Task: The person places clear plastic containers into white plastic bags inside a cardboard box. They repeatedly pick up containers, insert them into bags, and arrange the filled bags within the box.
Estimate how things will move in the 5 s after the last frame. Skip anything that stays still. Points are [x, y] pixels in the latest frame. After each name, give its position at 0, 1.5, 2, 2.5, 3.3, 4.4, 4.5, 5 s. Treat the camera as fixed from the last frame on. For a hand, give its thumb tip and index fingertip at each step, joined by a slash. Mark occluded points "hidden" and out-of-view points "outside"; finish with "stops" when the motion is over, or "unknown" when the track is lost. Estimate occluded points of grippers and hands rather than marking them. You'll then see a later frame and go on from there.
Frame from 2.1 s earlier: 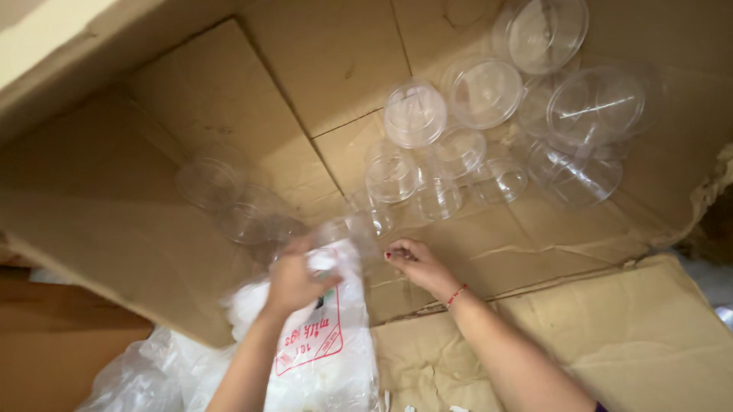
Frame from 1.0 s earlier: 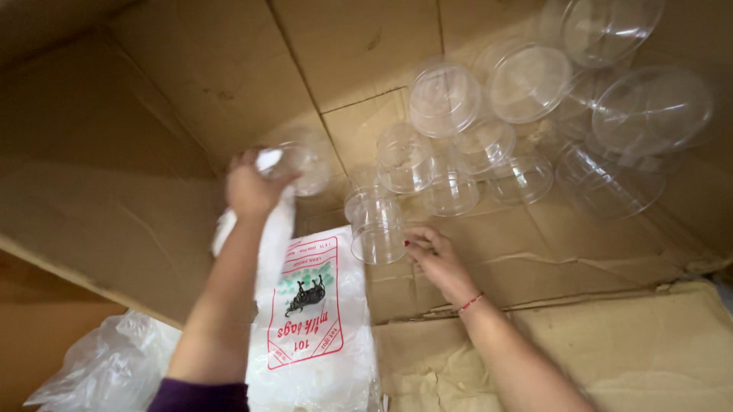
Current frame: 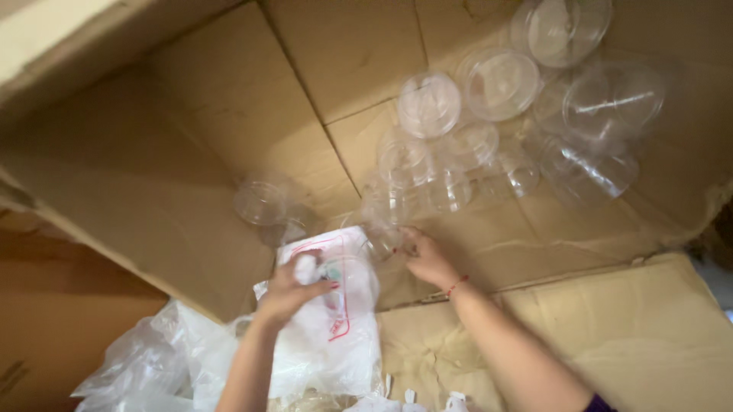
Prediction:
bundle of white plastic bags: [292, 332] hidden hidden [351, 268] [386, 313] [379, 323] stops
right hand: [397, 252]/[398, 228] [426, 215]/[430, 199] [423, 215]/[429, 198] [418, 217]/[425, 198] [417, 221]/[411, 205] [406, 233]/[406, 230] stops

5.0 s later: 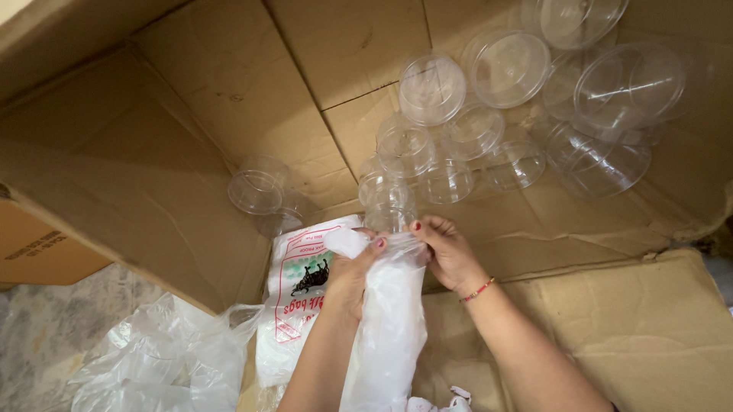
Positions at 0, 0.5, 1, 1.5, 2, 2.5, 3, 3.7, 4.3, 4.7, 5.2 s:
bundle of white plastic bags: [385, 320] [382, 327] [386, 318] [363, 353] [360, 343] [351, 351] [215, 401] [283, 379] [389, 306] stops
clear plastic container: [392, 217] [392, 217] [392, 217] [392, 217] [389, 230] [386, 275] [307, 365] hidden hidden hidden hidden
thin translucent plastic bag: hidden hidden hidden [407, 306] [391, 245] [384, 260] [295, 358] [214, 343] stops
left hand: [383, 243]/[372, 235] [382, 238]/[374, 221] [374, 236]/[368, 221] [332, 282]/[349, 278] [358, 250]/[360, 247] [352, 259]/[366, 252] [198, 365]/[211, 355] [279, 292]/[269, 269] [379, 232]/[371, 211] [371, 219]/[371, 218] [383, 229]/[377, 211]
right hand: [415, 227]/[414, 229] [407, 241]/[405, 243] [416, 224]/[412, 229] [435, 251]/[437, 243] [412, 228]/[414, 220] [418, 231]/[407, 226] [399, 247]/[377, 240] [405, 239]/[391, 232] [420, 227]/[415, 212] [415, 219]/[413, 220] [417, 217]/[413, 219]

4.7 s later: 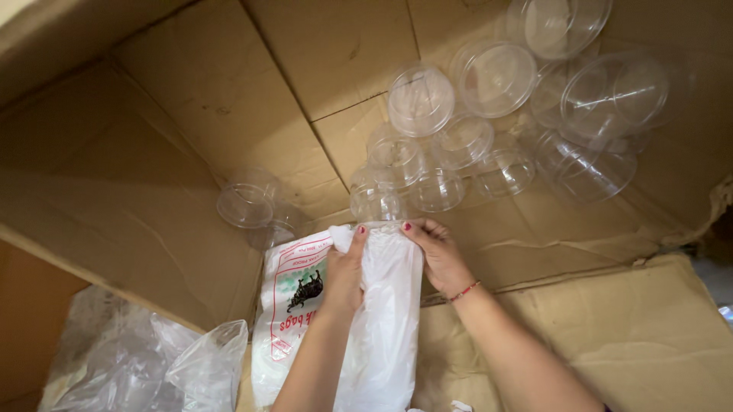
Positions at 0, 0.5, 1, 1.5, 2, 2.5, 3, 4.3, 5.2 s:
bundle of white plastic bags: [381, 320] [381, 318] [380, 328] [367, 330] [368, 340] [371, 322] [336, 343] [322, 311] [396, 317]
clear plastic container: [376, 201] [376, 201] [376, 201] [376, 201] [375, 219] [392, 266] [381, 355] hidden hidden
thin translucent plastic bag: hidden hidden [389, 278] [391, 291] [393, 289] [395, 283] [370, 333] hidden hidden
left hand: [364, 230]/[365, 228] [378, 239]/[371, 221] [355, 246]/[371, 248] [345, 234]/[338, 231] [355, 239]/[350, 239] [346, 247]/[361, 244] [295, 278]/[308, 275] [297, 262]/[302, 241] [371, 244]/[377, 235]
right hand: [409, 228]/[407, 229] [412, 226]/[407, 228] [418, 223]/[418, 232] [417, 229]/[421, 224] [417, 229]/[409, 218] [411, 218]/[403, 220] [399, 236]/[373, 237] [412, 236]/[409, 234] [428, 113]/[439, 50]

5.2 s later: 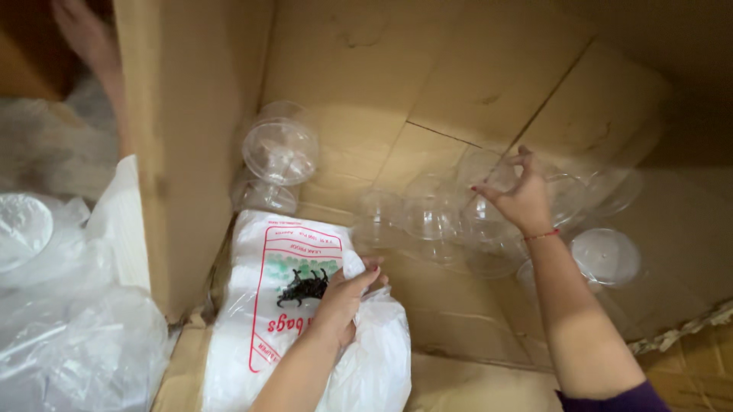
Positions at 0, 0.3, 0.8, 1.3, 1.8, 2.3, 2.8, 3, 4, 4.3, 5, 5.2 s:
bundle of white plastic bags: [372, 355] [374, 357] [376, 359] [380, 357] [378, 366] [378, 361] [403, 373] [385, 366] [313, 395] [380, 390] [372, 388] [367, 387]
clear plastic container: [487, 181] [495, 217] [421, 244] [395, 237] stops
clear plastic container: [433, 209] [433, 209] [420, 208] [407, 206] [457, 259] [418, 284] [412, 281] stops
left hand: [376, 272]/[377, 264] [374, 270]/[377, 261] [378, 262]/[379, 255] [384, 261]/[386, 254] [381, 259]/[383, 255] [380, 257]/[378, 249] [416, 293]/[432, 278] [353, 281]/[363, 261] [264, 284]/[271, 269] [388, 317]/[393, 294] [378, 308]/[372, 290] [369, 304]/[360, 284]
right hand: [474, 189]/[514, 154] [483, 221]/[523, 176] [422, 267]/[422, 230] [366, 238]/[361, 183] [468, 284]/[482, 230] [420, 310]/[434, 259] [394, 397]/[373, 346] outside/[372, 387] outside/[357, 404] [399, 334]/[392, 305] [418, 297]/[400, 280] [384, 331]/[375, 304]

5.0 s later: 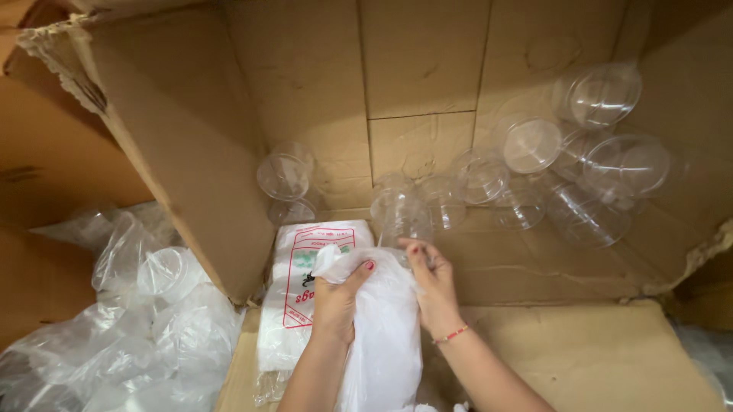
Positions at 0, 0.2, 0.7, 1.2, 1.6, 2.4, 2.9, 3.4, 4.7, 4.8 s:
bundle of white plastic bags: [381, 332] [385, 335] [384, 345] [377, 347] [370, 355] [363, 336] [363, 343] [120, 381] [253, 242] [243, 238]
clear plastic container: [284, 174] [284, 174] [284, 174] [284, 174] [284, 174] [284, 174] [284, 174] [284, 174] [331, 194] [336, 199]
clear plastic container: [407, 229] [407, 229] [407, 229] [407, 229] [407, 229] [407, 229] [413, 280] [203, 345] hidden hidden
thin translucent plastic bag: hidden hidden [394, 275] [389, 283] [399, 307] [384, 295] [404, 298] [181, 345] hidden hidden
left hand: [371, 265]/[366, 252] [370, 265]/[361, 251] [364, 269]/[367, 274] [366, 268]/[354, 257] [360, 278]/[371, 282] [357, 261]/[358, 264] [360, 263]/[360, 261] [120, 337]/[134, 334] [351, 219]/[348, 189] [345, 223]/[346, 199]
right hand: [407, 249]/[398, 241] [391, 286]/[387, 268] [400, 267]/[397, 263] [409, 260]/[404, 262] [430, 251]/[430, 273] [420, 254]/[422, 244] [425, 263]/[410, 256] [400, 258]/[383, 253] [393, 268]/[384, 267] [392, 268]/[384, 266]

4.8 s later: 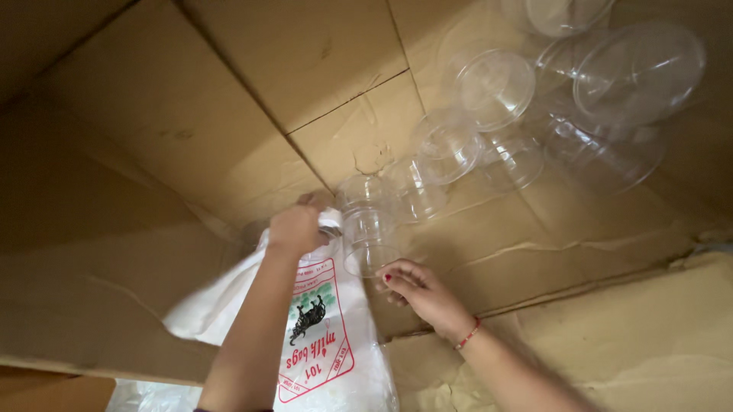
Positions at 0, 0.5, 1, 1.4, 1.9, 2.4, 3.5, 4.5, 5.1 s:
bundle of white plastic bags: [223, 303] [203, 317] [210, 340] [348, 379] [370, 396] [369, 383] [378, 397] [380, 376] outside
clear plastic container: [307, 220] [293, 224] [284, 240] [372, 300] [375, 321] hidden hidden hidden [387, 359]
thin translucent plastic bag: hidden hidden hidden hidden hidden [370, 316] [394, 349] [399, 313] [362, 359]
left hand: [328, 240]/[321, 212] [307, 260]/[296, 218] [307, 270]/[272, 225] [354, 296]/[333, 266] [331, 324]/[336, 296] [326, 312]/[322, 294] [330, 320]/[350, 313] [347, 286]/[334, 293] [255, 372]/[269, 360]
right hand: [389, 279]/[381, 278] [380, 274]/[379, 253] [378, 267]/[382, 245] [371, 308]/[370, 253] [372, 326]/[363, 288] [370, 306]/[366, 296] [420, 278]/[431, 297] [410, 254]/[403, 253] [404, 273]/[380, 273]

